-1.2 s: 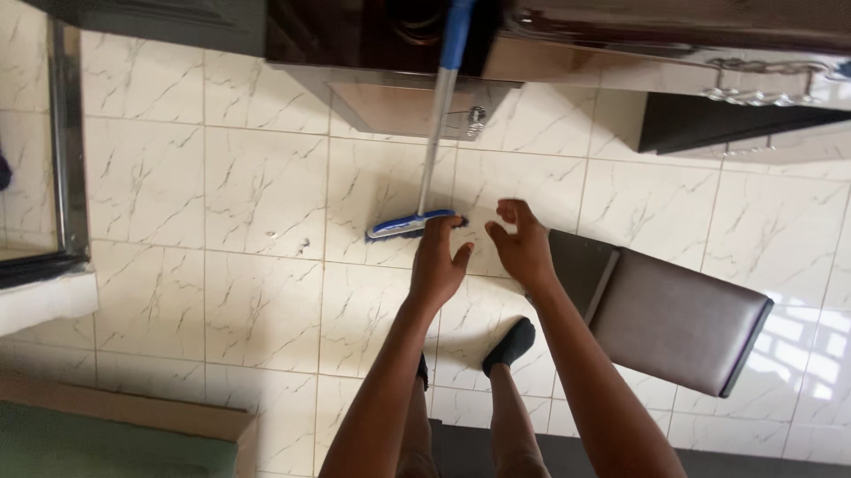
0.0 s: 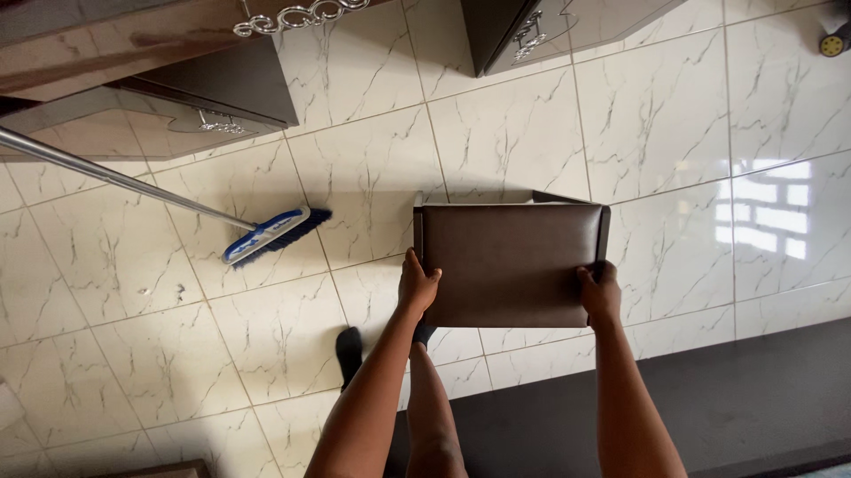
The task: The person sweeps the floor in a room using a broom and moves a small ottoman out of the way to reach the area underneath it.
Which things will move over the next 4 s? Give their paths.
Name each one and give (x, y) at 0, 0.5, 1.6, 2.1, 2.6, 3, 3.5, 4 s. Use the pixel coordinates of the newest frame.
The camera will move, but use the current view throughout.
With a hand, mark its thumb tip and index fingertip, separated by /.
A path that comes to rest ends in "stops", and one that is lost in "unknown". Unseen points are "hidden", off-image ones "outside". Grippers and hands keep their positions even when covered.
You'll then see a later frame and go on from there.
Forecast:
brown padded ottoman: (509, 264) (507, 266) (354, 114) (342, 87) (347, 72) (334, 60) (324, 54) (271, 67)
left hand: (438, 269)/(409, 247) (421, 266)/(409, 249) (305, 154)/(281, 134) (318, 142)/(259, 99) (309, 139)/(287, 113) (316, 121)/(272, 92) (310, 116)/(275, 91) (253, 226)/(239, 216)
right hand: (581, 272)/(596, 267) (599, 264)/(595, 269) (469, 105)/(479, 105) (443, 89)/(462, 43) (439, 90)/(453, 39) (437, 58)/(447, 14) (426, 53)/(427, 17) (366, 239)/(373, 213)

